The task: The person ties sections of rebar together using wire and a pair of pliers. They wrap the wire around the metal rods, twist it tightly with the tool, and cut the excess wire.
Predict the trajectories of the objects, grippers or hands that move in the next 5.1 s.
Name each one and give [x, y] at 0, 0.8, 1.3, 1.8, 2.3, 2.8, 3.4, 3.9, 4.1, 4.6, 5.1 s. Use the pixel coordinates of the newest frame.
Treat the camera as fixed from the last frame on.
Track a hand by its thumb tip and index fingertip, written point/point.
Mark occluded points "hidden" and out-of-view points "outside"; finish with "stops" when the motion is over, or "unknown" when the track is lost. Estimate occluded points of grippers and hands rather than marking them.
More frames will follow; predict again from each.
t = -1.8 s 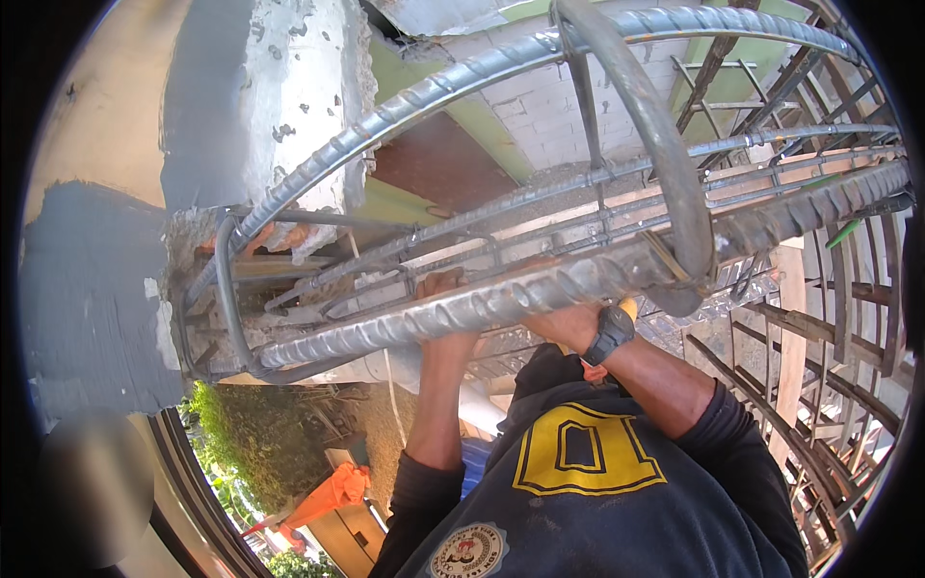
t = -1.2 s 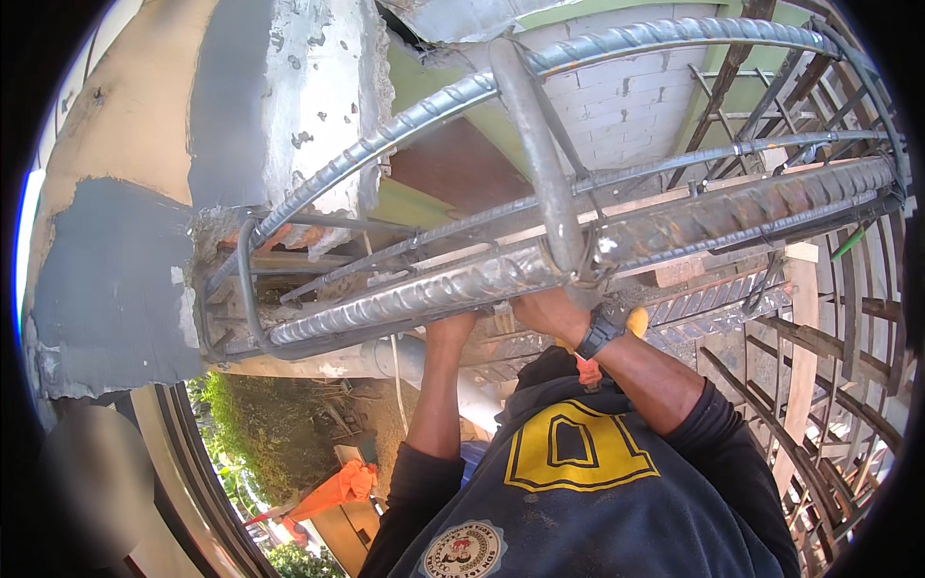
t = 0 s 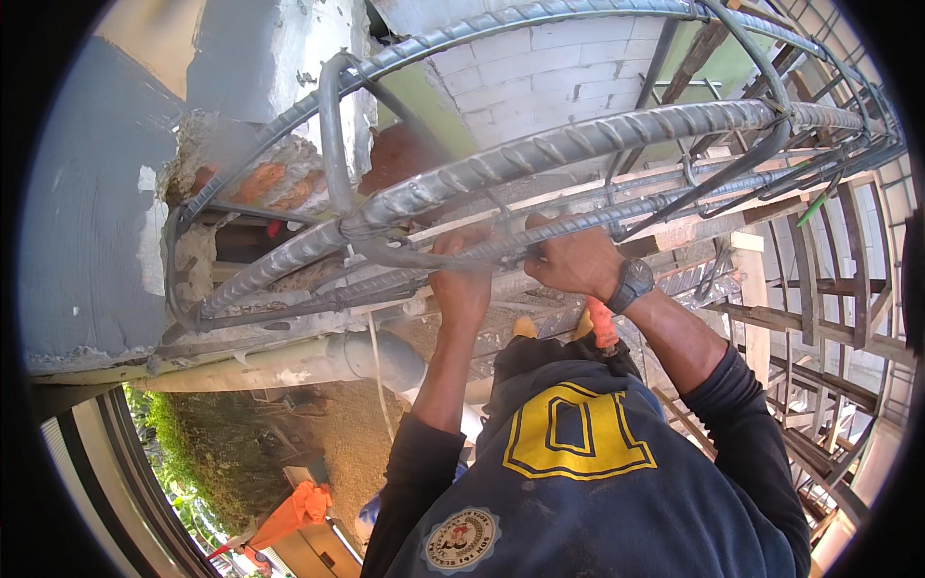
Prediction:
short folded tie wire: hidden [559, 207] [559, 211] [519, 206] [510, 199] [530, 208] [522, 229] [515, 237] [512, 241] [504, 249] [510, 253]
left hand: [491, 242]/[480, 233] [491, 246]/[494, 234] [501, 247]/[495, 234] [497, 242]/[489, 233] [491, 236]/[488, 231] [514, 208]/[516, 204] [510, 240]/[512, 225] [479, 239]/[472, 236] [482, 232]/[477, 221] [488, 248]/[490, 227] [500, 246]/[494, 233]
right hand: [534, 255]/[541, 231] [558, 234]/[576, 219] [537, 242]/[541, 238] [548, 207]/[540, 218] [524, 245]/[524, 235] [562, 242]/[530, 236] [567, 225]/[528, 221] [513, 240]/[496, 234] [511, 237]/[517, 234] [519, 245]/[526, 235] [802, 233]/[816, 240]

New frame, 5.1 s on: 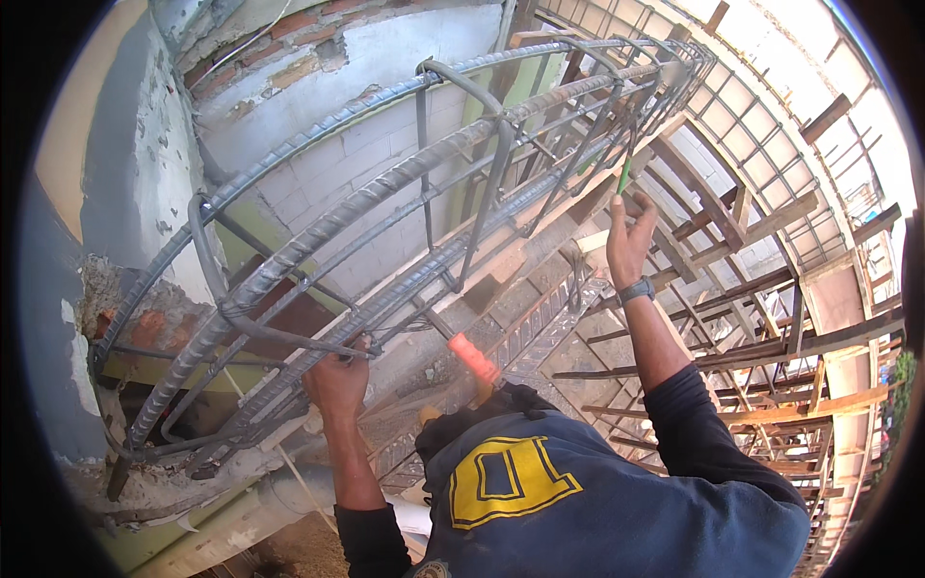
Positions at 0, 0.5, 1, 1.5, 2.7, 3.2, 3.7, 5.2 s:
green-handled pliers: [630, 147] [627, 130] [693, 197] [481, 330] [385, 333] [393, 329] [378, 343] [414, 331]
left hand: [359, 344]/[350, 334] [364, 360]/[350, 353] [389, 352]/[367, 339] [392, 351]/[365, 325] [396, 348]/[370, 322] [399, 345]/[370, 321] [396, 345]/[368, 320] [394, 349]/[370, 329]
right hand: [616, 198]/[636, 195] [651, 137]/[632, 143] [721, 199]/[697, 223] [528, 374]/[525, 348] [435, 343]/[416, 324] [453, 349]/[439, 326] [429, 345]/[422, 332] [463, 335]/[467, 304]

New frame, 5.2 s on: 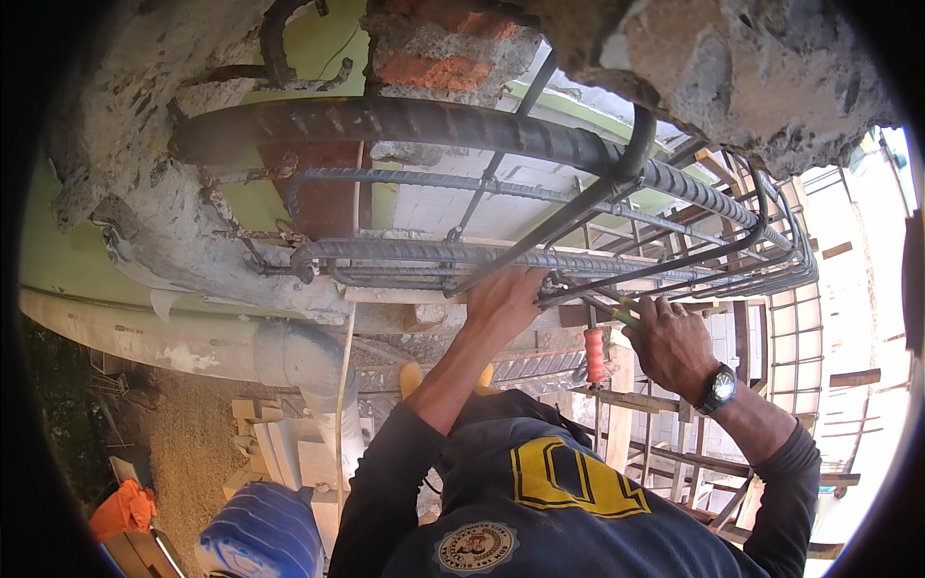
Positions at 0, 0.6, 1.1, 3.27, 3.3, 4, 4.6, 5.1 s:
left hand: [542, 302]/[539, 271] [545, 299]/[541, 262] [547, 297]/[542, 266] [576, 320]/[577, 314] [563, 332]/[566, 322] [524, 420]/[527, 401] [526, 416]/[526, 398] [526, 414]/[518, 398]
right hand: [633, 330]/[649, 312] [618, 316]/[630, 304] [631, 351]/[639, 348] [643, 319]/[656, 288] [642, 319]/[656, 290] [636, 319]/[659, 291] [635, 309]/[657, 283] [632, 319]/[648, 312]

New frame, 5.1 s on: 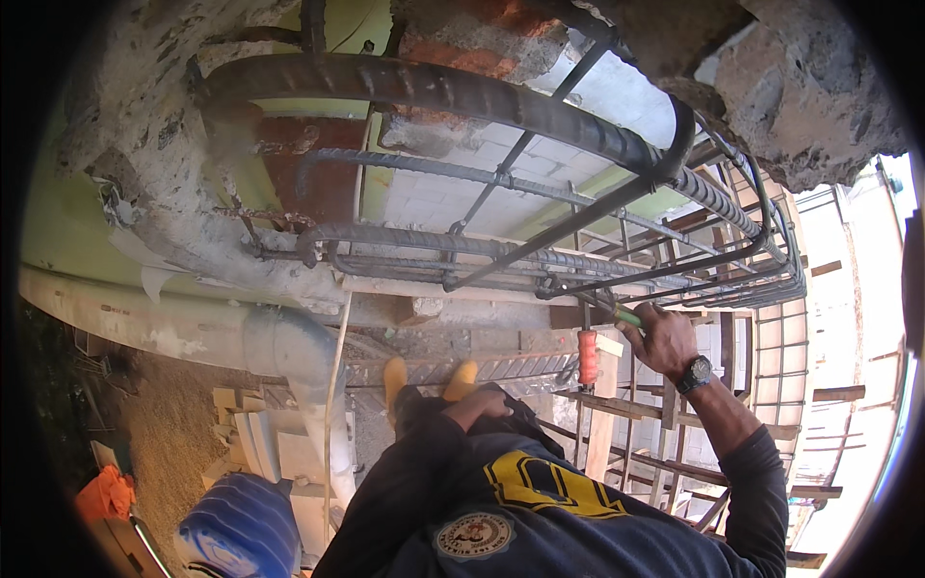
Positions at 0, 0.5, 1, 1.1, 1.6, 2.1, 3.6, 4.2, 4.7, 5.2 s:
green-handled pliers: [608, 306] [613, 298] [615, 330] [619, 321] [611, 297] [619, 307] [631, 331] [606, 364] [775, 347] [750, 302]
left hand: [511, 416]/[504, 399] [593, 350]/[588, 340] [611, 297]/[607, 303] [618, 294]/[619, 301] [607, 302]/[598, 306] [630, 304]/[638, 325] [597, 329]/[578, 319] [561, 371]/[547, 372] [548, 354]/[539, 364] [608, 359]/[591, 375]
right hand: [625, 325]/[641, 319] [635, 312]/[652, 306] [631, 320]/[631, 356] [633, 352]/[643, 354] [645, 321]/[661, 316] [641, 312]/[655, 321] [661, 349]/[642, 346] [616, 404]/[593, 375] [720, 366]/[724, 369] [722, 299]/[725, 297]

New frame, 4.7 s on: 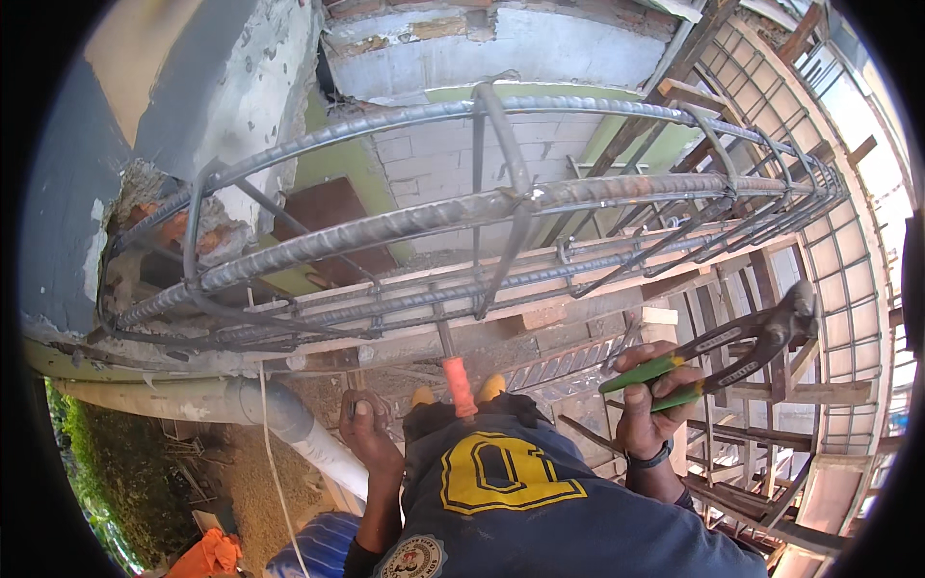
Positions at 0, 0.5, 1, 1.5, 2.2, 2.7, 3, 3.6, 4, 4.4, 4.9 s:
green-handled pliers: [711, 361] [712, 252] [641, 291] stops
bunch of thin tie wire strands: hidden hidden [451, 404] [410, 397] [346, 337] [347, 349] [348, 348] [348, 349] [343, 348] [377, 390] [316, 387]
left hand: [358, 399]/[373, 406] [423, 401]/[452, 411] [436, 422]/[453, 432] [299, 370]/[255, 355] [279, 361]/[266, 342] [280, 363]/[265, 355] [280, 369]/[265, 362] [265, 349]/[263, 318] [267, 349]/[265, 320] [276, 369]/[266, 351] [314, 398]/[320, 393]
right hand: [628, 391]/[656, 388] [676, 257]/[686, 252] [493, 407]/[477, 384] [421, 351]/[417, 364] [361, 330]/[372, 335] [366, 345]/[371, 348] [370, 348]/[371, 345] [367, 349]/[366, 347] [367, 349]/[369, 349] [405, 388]/[405, 383] [344, 414]/[345, 421]

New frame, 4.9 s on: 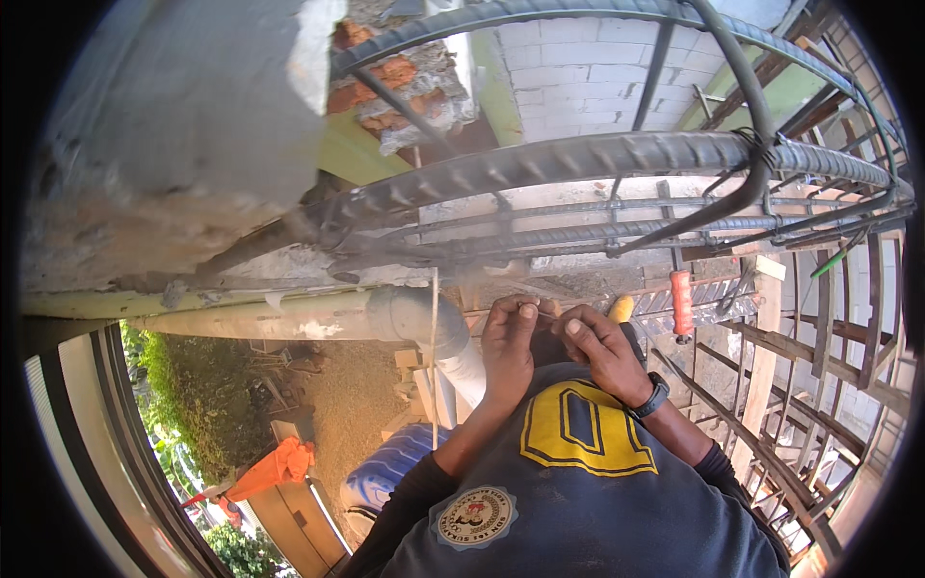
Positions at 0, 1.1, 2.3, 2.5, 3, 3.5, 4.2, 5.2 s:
bunch of thin tie wire strands: [532, 293] [557, 298] [506, 328] [518, 316] [548, 312] [546, 298] [553, 304] [530, 270]
left hand: [530, 307]/[533, 300] [340, 272]/[323, 260] [333, 256]/[332, 246] [474, 309]/[471, 288] [514, 309]/[536, 321] [489, 287]/[512, 303] [510, 308]/[510, 284] [468, 247]/[476, 226]
right hand: [570, 325]/[560, 334] [598, 307]/[579, 307] [567, 329]/[544, 326] [573, 327]/[552, 323] [580, 334]/[569, 327] [602, 314]/[587, 340] [608, 332]/[582, 336] [576, 277]/[573, 270]

